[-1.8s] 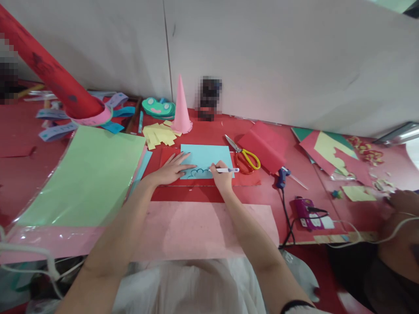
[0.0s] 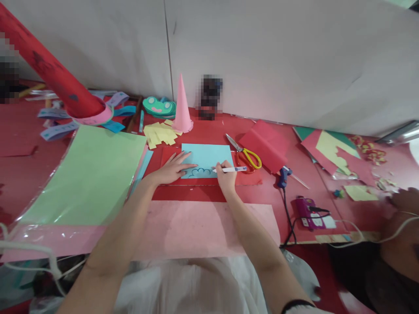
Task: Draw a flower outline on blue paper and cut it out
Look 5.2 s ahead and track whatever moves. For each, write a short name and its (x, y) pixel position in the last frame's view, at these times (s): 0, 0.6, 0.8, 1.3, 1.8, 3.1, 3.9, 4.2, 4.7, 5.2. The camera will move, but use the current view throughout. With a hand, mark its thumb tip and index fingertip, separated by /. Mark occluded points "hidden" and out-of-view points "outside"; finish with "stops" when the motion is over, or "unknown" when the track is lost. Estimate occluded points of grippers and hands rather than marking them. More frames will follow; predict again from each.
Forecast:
light blue paper sheet: (208, 160) (207, 161) (207, 161) (207, 161) (207, 161) (207, 161) (207, 160) (207, 160) (207, 161) (198, 172)
white marker pen: (230, 169) (231, 177) (229, 178) (228, 176) (228, 177) (228, 178) (233, 178) (242, 176) (226, 172) (223, 167)
right hand: (218, 163)/(223, 172) (218, 166)/(223, 176) (218, 168)/(222, 177) (216, 168)/(220, 177) (216, 168)/(221, 178) (217, 168)/(221, 178) (221, 166)/(225, 177) (233, 161)/(232, 168) (221, 166)/(221, 161) (213, 164)/(209, 160)

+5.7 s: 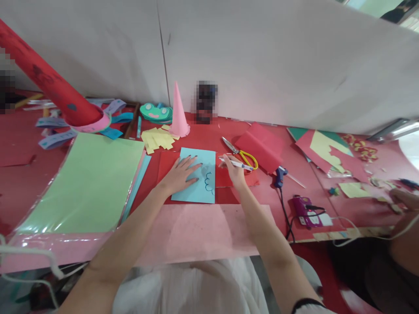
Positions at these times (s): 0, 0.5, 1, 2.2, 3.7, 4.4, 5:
light blue paper sheet: (196, 174) (196, 175) (195, 175) (196, 159) (212, 150) (203, 145) (202, 150)
white marker pen: (236, 164) (243, 166) (233, 171) (231, 177) (235, 173) (255, 170) (251, 169)
left hand: (197, 177)/(200, 165) (189, 167)/(192, 156) (187, 166)/(190, 157) unknown
right hand: (224, 154)/(219, 158) (236, 155)/(231, 157) (225, 160)/(223, 161) (220, 167)/(222, 167) (224, 166)/(231, 165) (246, 157)/(249, 157) (246, 155)/(241, 159)

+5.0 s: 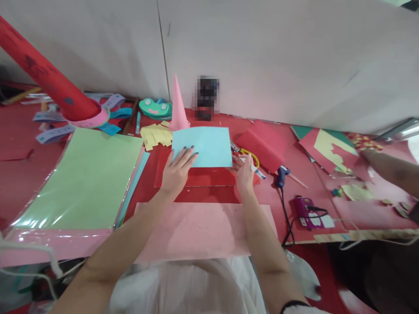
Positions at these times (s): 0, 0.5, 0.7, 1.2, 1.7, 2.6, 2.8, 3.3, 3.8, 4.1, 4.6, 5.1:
light blue paper sheet: (202, 147) (206, 159) (206, 159) (206, 161) (205, 160) (207, 165) (204, 164) (203, 161) stops
white marker pen: (253, 168) (239, 169) (234, 169) (214, 164) (208, 163) (219, 172) (215, 171) (237, 161) (222, 171) (225, 178) (223, 176) (219, 179)
left hand: (184, 162)/(198, 155) (194, 171)/(196, 162) (188, 172)/(191, 162) (186, 172)/(191, 163) (182, 172)/(190, 164) (196, 176)/(200, 164) (197, 182)/(201, 167) (194, 181)/(200, 167) stops

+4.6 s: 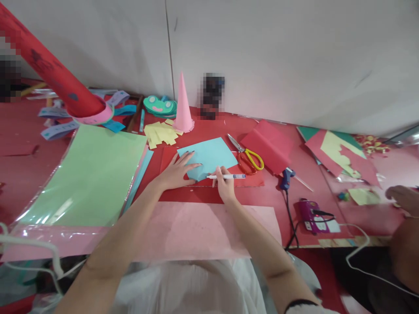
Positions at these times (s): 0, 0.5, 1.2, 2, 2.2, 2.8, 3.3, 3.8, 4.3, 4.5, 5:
right hand: (216, 167)/(216, 178) (208, 172)/(215, 181) (207, 172)/(214, 182) (206, 173)/(213, 183) (207, 173)/(214, 182) stops

